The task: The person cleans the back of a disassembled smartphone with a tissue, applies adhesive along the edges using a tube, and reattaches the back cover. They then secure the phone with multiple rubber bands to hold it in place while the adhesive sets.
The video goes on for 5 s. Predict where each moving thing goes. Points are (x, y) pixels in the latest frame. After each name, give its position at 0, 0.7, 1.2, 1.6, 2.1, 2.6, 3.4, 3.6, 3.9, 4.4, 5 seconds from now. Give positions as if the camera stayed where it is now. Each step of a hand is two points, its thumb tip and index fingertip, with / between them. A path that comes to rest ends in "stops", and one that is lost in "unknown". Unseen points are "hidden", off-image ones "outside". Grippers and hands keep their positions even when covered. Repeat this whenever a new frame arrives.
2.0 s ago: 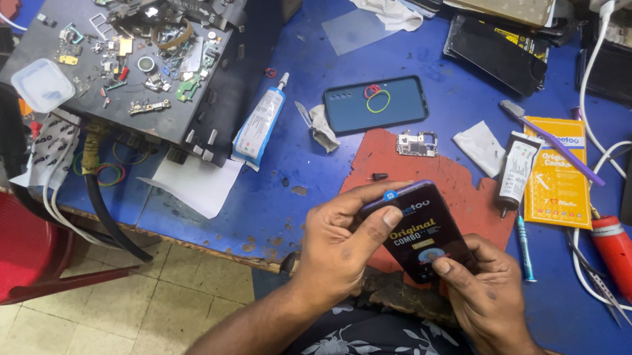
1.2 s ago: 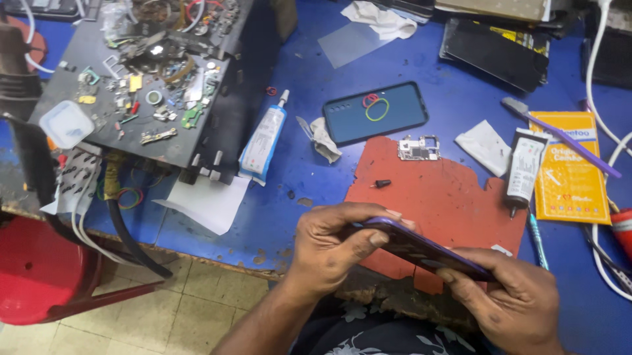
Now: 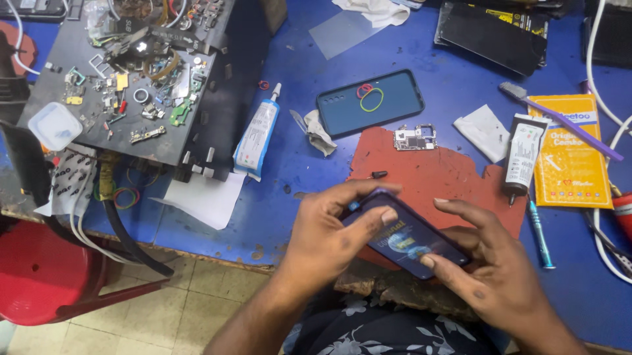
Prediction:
purple smartphone: (407, 235) (394, 218) (328, 216) (320, 223) (373, 241) (296, 197) (354, 227) (380, 237) (398, 248) (376, 237) (359, 197)
yellow-green rubber band: (371, 100) (371, 100) (371, 100) (404, 129) (473, 192) (354, 166) (405, 189) (417, 216) (440, 212) (394, 230) (372, 190)
left hand: (390, 215)/(391, 189) (392, 201)/(399, 165) (333, 201)/(349, 178) (327, 205)/(339, 172) (382, 237)/(391, 206) (280, 181)/(279, 153) (351, 213)/(347, 147) (394, 225)/(398, 175) (409, 247)/(419, 201) (388, 221)/(385, 178) (343, 169)/(325, 131)
right hand: (430, 264)/(441, 203) (413, 250)/(428, 197) (390, 134)/(387, 121) (364, 112)/(370, 105) (485, 218)/(478, 202) (431, 282)/(438, 279) (438, 266)/(421, 206) (436, 260)/(426, 204) (447, 229)/(434, 194) (455, 215)/(465, 184) (430, 253)/(477, 249)

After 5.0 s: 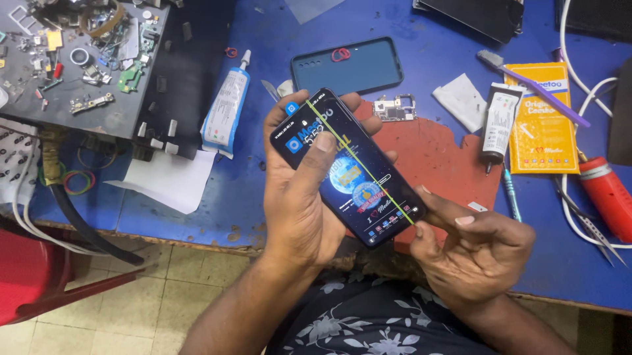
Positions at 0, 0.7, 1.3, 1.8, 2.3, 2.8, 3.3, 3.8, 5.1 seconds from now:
purple smartphone: (348, 168) (348, 169) (383, 169) (336, 226) (309, 215) (355, 227) (383, 237) (387, 250) (390, 230)
yellow-green rubber band: (359, 162) (360, 162) (394, 164) (314, 229) (286, 220) (330, 234) (360, 244) (361, 250) (369, 228)
pink rubber band: (341, 54) (341, 54) (341, 54) (341, 54) (328, 51) (400, 167) (465, 221) (401, 246) (414, 213)
left hand: (330, 135)/(307, 94) (328, 140)/(305, 99) (354, 183)/(341, 108) (353, 208)/(359, 161) (327, 195)/(336, 174) (376, 236)/(385, 209) (402, 247)/(414, 220) (396, 248)/(378, 228) (417, 215)/(411, 172)
right hand: (420, 226)/(469, 218) (424, 223)/(468, 194) (427, 203)/(441, 167) (384, 121)/(374, 110) (333, 49)/(339, 41) (408, 179)/(409, 165) (510, 219)/(498, 233) (400, 310)/(381, 196) (431, 241)/(421, 186)

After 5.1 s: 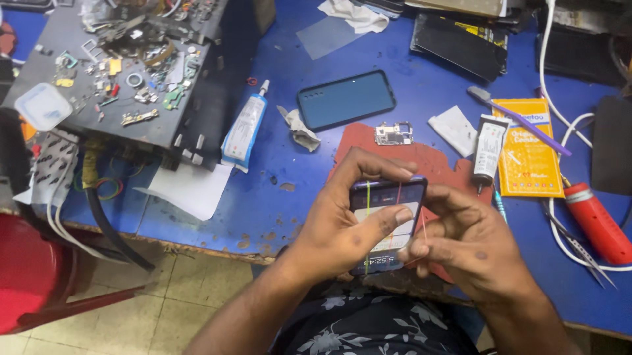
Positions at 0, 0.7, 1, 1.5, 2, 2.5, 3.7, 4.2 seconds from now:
purple smartphone: (385, 225) (407, 235) (401, 248) (396, 246) (367, 185) (366, 185) (400, 221) (408, 212)
yellow-green rubber band: (367, 219) (397, 217) (383, 239) (380, 241) (356, 197) (356, 199) (421, 218) (427, 209)
pink rubber band: (407, 217) (425, 214) (414, 237) (410, 240) (385, 178) (382, 173) (393, 212) (399, 202)
left hand: (408, 212)/(402, 175) (419, 231)/(424, 194) (416, 237)/(420, 184) (410, 226)/(414, 180) (355, 156)/(341, 121) (345, 152)/(327, 121) (405, 230)/(406, 218) (404, 217)/(404, 201)
right hand: (423, 244)/(414, 196) (426, 230)/(419, 204) (444, 238)/(428, 204) (443, 225)/(441, 194) (412, 248)/(449, 241) (429, 238)/(447, 209) (430, 229)/(427, 205) (432, 220)/(432, 197)

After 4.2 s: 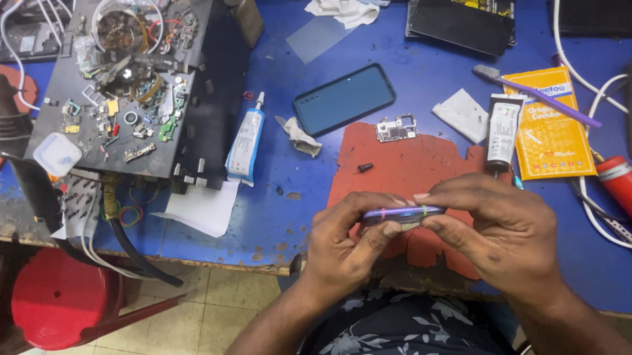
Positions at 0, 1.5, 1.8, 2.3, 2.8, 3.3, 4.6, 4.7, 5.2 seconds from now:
purple smartphone: (403, 217) (401, 213) (396, 231) (391, 232) (386, 218) stops
yellow-green rubber band: (424, 212) (421, 203) (412, 231) (406, 229) (404, 214) stops
pink rubber band: (383, 214) (380, 203) (376, 234) (371, 235) (370, 224) stops
left hand: (397, 224)/(397, 206) (385, 211)/(394, 195) (381, 210)/(381, 191) (373, 202)/(376, 186) (361, 186)/(366, 174) (354, 186)/(361, 167) (370, 193)/(367, 176) stops
right hand: (432, 222)/(429, 198) (425, 212)/(424, 193) (428, 202)/(427, 184) (425, 196)/(421, 175) (402, 237)/(391, 204) (404, 239)/(395, 205) (400, 234)/(397, 210) stops

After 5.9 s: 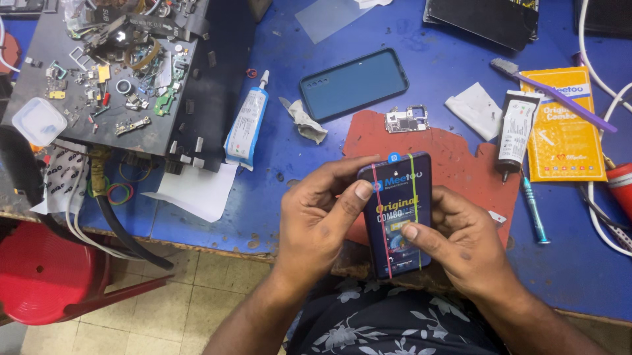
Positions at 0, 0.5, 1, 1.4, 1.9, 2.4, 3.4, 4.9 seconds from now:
purple smartphone: (397, 215) (400, 216) (399, 220) (400, 216) (399, 215) (414, 217) (426, 210) (396, 223)
yellow-green rubber band: (416, 210) (418, 205) (412, 206) (417, 205) (418, 206) (433, 210) (446, 205) (413, 218)
pink rubber band: (382, 221) (388, 225) (394, 230) (387, 226) (385, 225) (392, 223) (404, 215) (377, 225)
left hand: (366, 186)/(373, 160) (375, 198)/(376, 166) (374, 200)/(373, 169) (361, 191)/(365, 174) (359, 199)/(363, 180) (377, 232)/(381, 215) (385, 223)/(393, 208) (352, 174)/(367, 173)
right hand: (408, 228)/(399, 201) (411, 226)/(397, 199) (411, 224)/(396, 188) (403, 234)/(406, 185) (406, 235)/(409, 194) (408, 233)/(411, 211) (408, 230)/(407, 205) (400, 234)/(393, 187)

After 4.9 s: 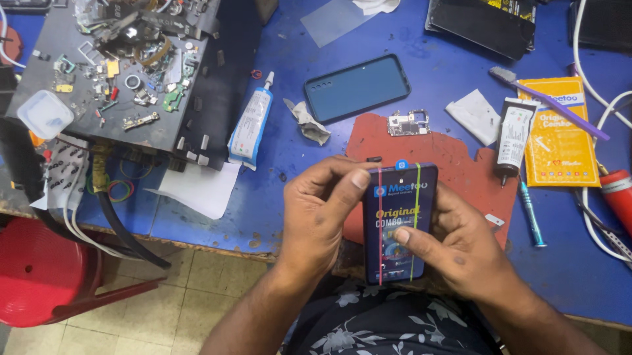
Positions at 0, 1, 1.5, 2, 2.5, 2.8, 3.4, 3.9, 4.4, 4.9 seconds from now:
purple smartphone: (399, 223) (411, 195) (401, 208) (384, 212) (380, 217) (370, 212) (393, 221) (434, 231) (440, 190) (437, 198)
yellow-green rubber band: (416, 219) hidden hidden hidden hidden (355, 223) (374, 221) (409, 199) (435, 182) (430, 193)
pink rubber band: (380, 225) hidden hidden hidden hidden (386, 197) (416, 205) (436, 205) (449, 206) (448, 213)
left hand: (359, 174)/(373, 173) (351, 211)/(349, 189) (348, 214)/(346, 188) (345, 213)/(337, 198) (343, 216)/(334, 203) (362, 206)/(337, 161) (377, 235)/(375, 205) (409, 257)/(409, 210) (133, 222)/(114, 198) (140, 208)/(144, 201)
right hand: (401, 235)/(395, 189) (444, 198)/(448, 186) (441, 218)/(441, 195) (427, 232)/(428, 204) (427, 233)/(424, 209) (410, 232)/(402, 207) (402, 232)/(397, 216) (441, 235)/(445, 205) (463, 176)/(469, 150) (466, 188)/(481, 162)

